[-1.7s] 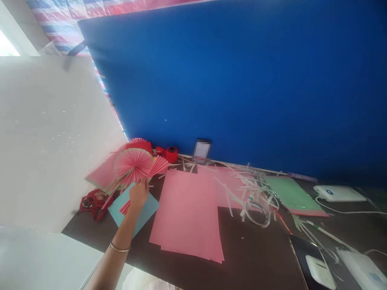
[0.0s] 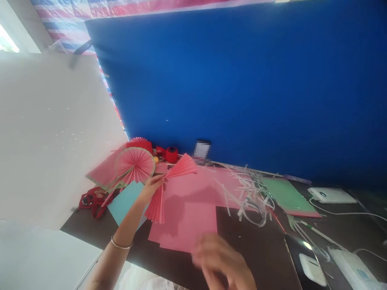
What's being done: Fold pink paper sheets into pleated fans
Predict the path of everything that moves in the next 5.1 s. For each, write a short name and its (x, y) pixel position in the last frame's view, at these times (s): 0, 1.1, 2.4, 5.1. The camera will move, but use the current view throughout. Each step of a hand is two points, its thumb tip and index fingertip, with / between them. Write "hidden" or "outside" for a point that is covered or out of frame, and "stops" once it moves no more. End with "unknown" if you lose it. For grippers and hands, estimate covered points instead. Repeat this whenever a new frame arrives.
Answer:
pink pleated paper fan: (167, 180) (180, 203) (180, 208) (150, 162)
left hand: (164, 180)/(167, 175) (175, 176)/(177, 172) (165, 181)/(167, 182) (149, 175)/(145, 170)
right hand: (204, 249)/(197, 236) (199, 216)/(194, 208) (181, 221)/(188, 207) unknown

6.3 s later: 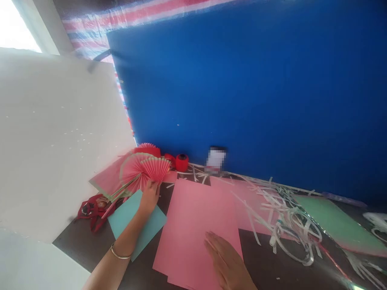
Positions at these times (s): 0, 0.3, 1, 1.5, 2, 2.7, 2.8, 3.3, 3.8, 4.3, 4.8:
pink paper sheet: (198, 228) (198, 228) (202, 229) (207, 237) (206, 243) (206, 250) (207, 248) (204, 248) (206, 238) (211, 233) (207, 217)
left hand: (158, 186)/(160, 184) (160, 186)/(161, 184) (174, 204)/(177, 194) (179, 207)/(180, 201) (179, 209)/(183, 204) (181, 211)/(183, 209) (181, 211)/(184, 208) (181, 207)/(182, 204) (181, 211)/(181, 199) (178, 206)/(178, 194) (176, 217)/(187, 217)
right hand: (218, 258)/(204, 245) (228, 243)/(221, 226) (242, 228)/(242, 222) (237, 229)/(237, 224) (237, 230)/(236, 224) (232, 229)/(234, 227) (235, 229)/(237, 228) (230, 229)/(229, 227) (237, 227)/(240, 235) (243, 241)/(247, 246) (234, 245)/(227, 234)

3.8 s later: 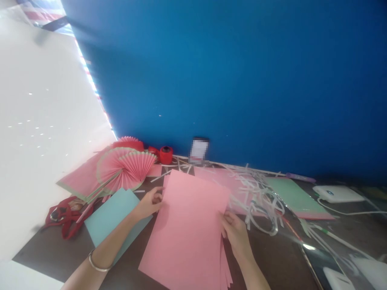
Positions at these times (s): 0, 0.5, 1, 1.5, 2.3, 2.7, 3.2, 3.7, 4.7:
pink paper sheet: (189, 226) (192, 223) (190, 206) (187, 197) (186, 202) (188, 202) (189, 205) (190, 208) (187, 222)
left hand: (166, 203)/(165, 191) (161, 199)/(162, 187) (161, 209)/(172, 208) unknown
right hand: (217, 212)/(220, 218) (222, 224)/(226, 227) (215, 228)/(209, 218) (211, 216)/(218, 201) (211, 215)/(212, 222) (213, 214)/(219, 219) (214, 217)/(216, 214) (218, 213)/(221, 205) (215, 212)/(215, 214)

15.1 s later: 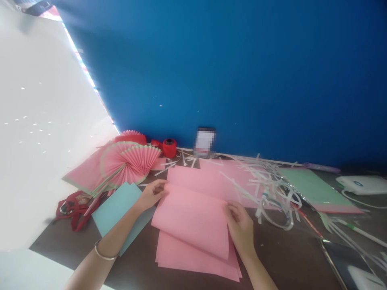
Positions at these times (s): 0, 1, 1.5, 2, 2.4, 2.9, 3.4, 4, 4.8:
pink paper sheet: (193, 219) (193, 219) (193, 219) (192, 208) (191, 202) (192, 201) (191, 202) (191, 204) (191, 206)
right hand: (225, 205)/(226, 205) (224, 205)/(225, 205) (225, 205)/(225, 205) (220, 194)/(222, 196) (214, 189)/(215, 187) (213, 189)/(214, 189) (213, 188)/(210, 190) (185, 199)/(179, 204) (189, 232)/(177, 229)

